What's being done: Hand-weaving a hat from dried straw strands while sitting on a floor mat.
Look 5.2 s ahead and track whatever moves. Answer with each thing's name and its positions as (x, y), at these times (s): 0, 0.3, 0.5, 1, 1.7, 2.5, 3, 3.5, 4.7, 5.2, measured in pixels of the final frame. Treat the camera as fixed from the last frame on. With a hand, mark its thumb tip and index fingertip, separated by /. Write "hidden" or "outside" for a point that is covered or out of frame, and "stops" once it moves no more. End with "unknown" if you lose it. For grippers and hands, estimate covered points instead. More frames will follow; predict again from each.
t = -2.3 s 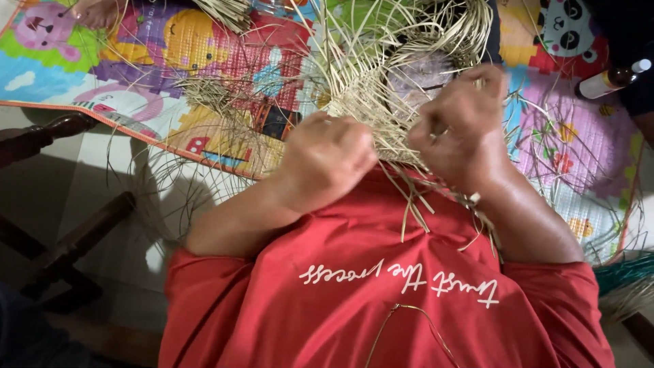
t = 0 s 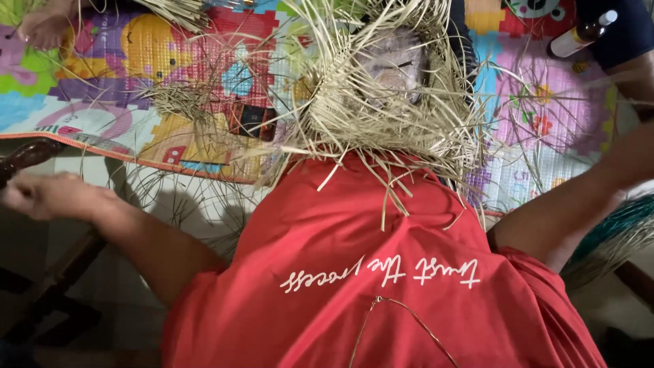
long dried straw strand: (332, 155) (348, 161) (528, 157) (473, 145) (410, 190) (431, 87) (223, 109) (465, 250) (304, 218) (331, 159)
left hand: (25, 181)/(28, 180) (99, 105)/(103, 101) (364, 101)/(370, 71) (402, 110)/(401, 108) (375, 108)/(370, 110) (186, 41)/(190, 45) (157, 85)/(157, 93) (214, 142)/(169, 69) (112, 241)/(109, 250) (91, 140)/(93, 136)

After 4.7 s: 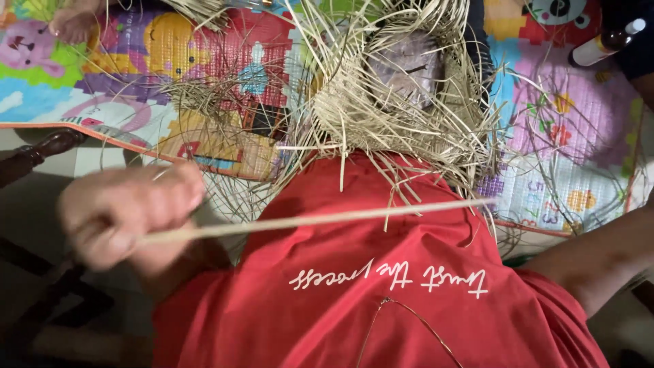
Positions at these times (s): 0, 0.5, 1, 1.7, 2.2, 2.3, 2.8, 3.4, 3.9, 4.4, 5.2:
partly woven straw hat: (386, 97) (386, 97) (386, 97) (386, 97) (386, 97) (386, 97) (386, 97) (399, 108) (391, 99) (389, 96) (393, 107)
long dried straw strand: (317, 219) (346, 163) hidden hidden (387, 79) (384, 82) (279, 125) (308, 136) hidden hidden hidden
left hand: (137, 233)/(135, 242) (123, 142)/(125, 138) (315, 97)/(322, 110) (390, 136)/(386, 162) (389, 94)/(382, 95) (382, 88)/(377, 93) (226, 86)/(223, 100) (337, 106)/(325, 113) (319, 98)/(311, 119) (324, 133)/(315, 133) (329, 113)/(323, 107)

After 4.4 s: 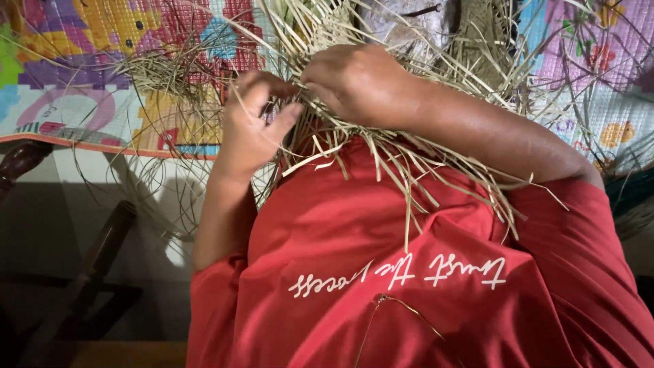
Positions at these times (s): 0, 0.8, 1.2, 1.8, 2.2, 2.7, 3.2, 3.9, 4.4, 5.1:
partly woven straw hat: (373, 61) (377, 67) (387, 64) (375, 66) (377, 67) stops
left hand: (302, 102)/(292, 101) (307, 69)/(298, 61) (300, 59)/(304, 69) (297, 60)/(292, 81) (294, 59)/(279, 82) (294, 61)/(268, 81) (296, 62)/(289, 79) (294, 59)/(274, 73) (295, 58)/(272, 80) (293, 62)/(289, 82)
right hand: (318, 83)/(311, 81) (321, 46)/(327, 58) (318, 29)/(327, 33) unknown

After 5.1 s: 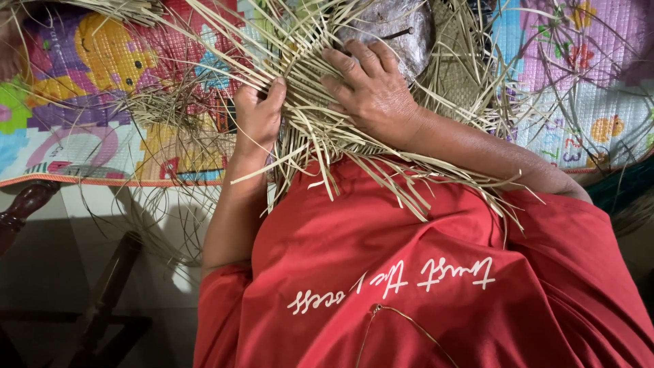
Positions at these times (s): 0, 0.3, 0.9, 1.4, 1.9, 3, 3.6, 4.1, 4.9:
left hand: (282, 82)/(279, 101) (283, 81)/(284, 97) (283, 80)/(285, 101) (284, 79)/(287, 89) (285, 80)/(283, 95) (289, 73)/(287, 88) (289, 79)/(295, 89) (290, 73)/(292, 76) (286, 76)/(287, 79)
right hand: (332, 105)/(327, 76) (336, 96)/(327, 71) (329, 77)/(319, 63) (331, 86)/(319, 71) (328, 83)/(319, 67) (307, 70)/(290, 60) (303, 66)/(296, 71) (307, 76)/(300, 75) (295, 69)/(298, 68)

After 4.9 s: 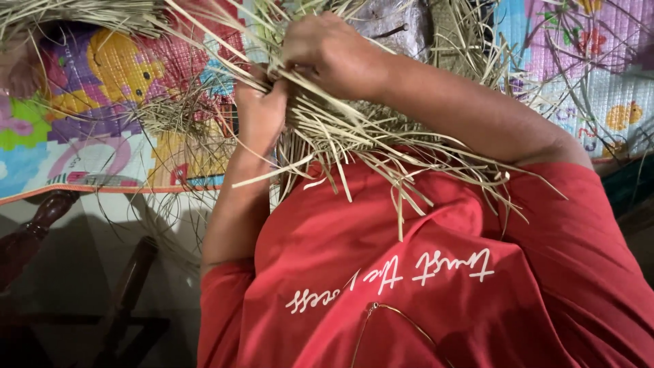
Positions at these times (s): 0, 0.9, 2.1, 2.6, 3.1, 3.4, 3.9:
left hand: (284, 79)/(286, 82) (294, 74)/(297, 75) (276, 96)/(276, 103) (272, 101)/(276, 103) (274, 100)/(281, 99) (276, 97)/(280, 103) (284, 99)/(283, 102)
right hand: (291, 71)/(294, 70) (298, 64)/(298, 56) (302, 80)/(308, 80) (290, 94)/(281, 89) (298, 99)/(284, 99) (297, 99)/(286, 96) (291, 82)/(279, 85)

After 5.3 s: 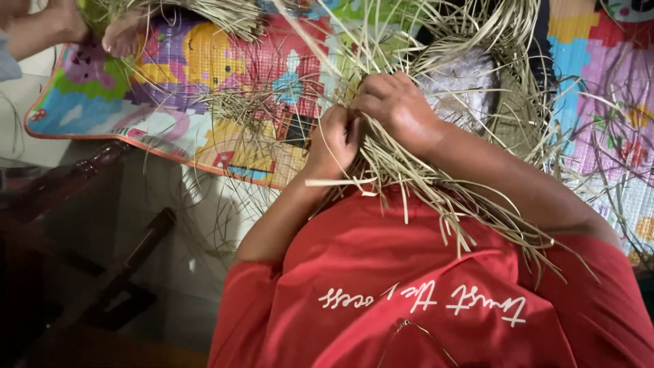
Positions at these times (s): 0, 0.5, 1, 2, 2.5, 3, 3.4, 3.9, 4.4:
partly woven straw hat: (424, 118) (429, 122) (429, 130) (424, 129) (423, 131) (423, 131) (419, 129) stops
left hand: (363, 116)/(358, 117) (354, 119)/(359, 120) (363, 127)/(361, 120) (361, 121)/(357, 108) (353, 120)/(359, 117) (354, 118)/(355, 113) (353, 117)/(352, 119) (362, 93)/(358, 95) (330, 123)/(318, 138)
right hand: (353, 115)/(352, 106) (374, 113)/(363, 110) (358, 103)/(355, 106) (362, 106)/(352, 107) (362, 109)/(362, 109) (364, 110)/(358, 112) (368, 106)/(377, 90) (361, 145)/(376, 132) (374, 138)/(375, 131)

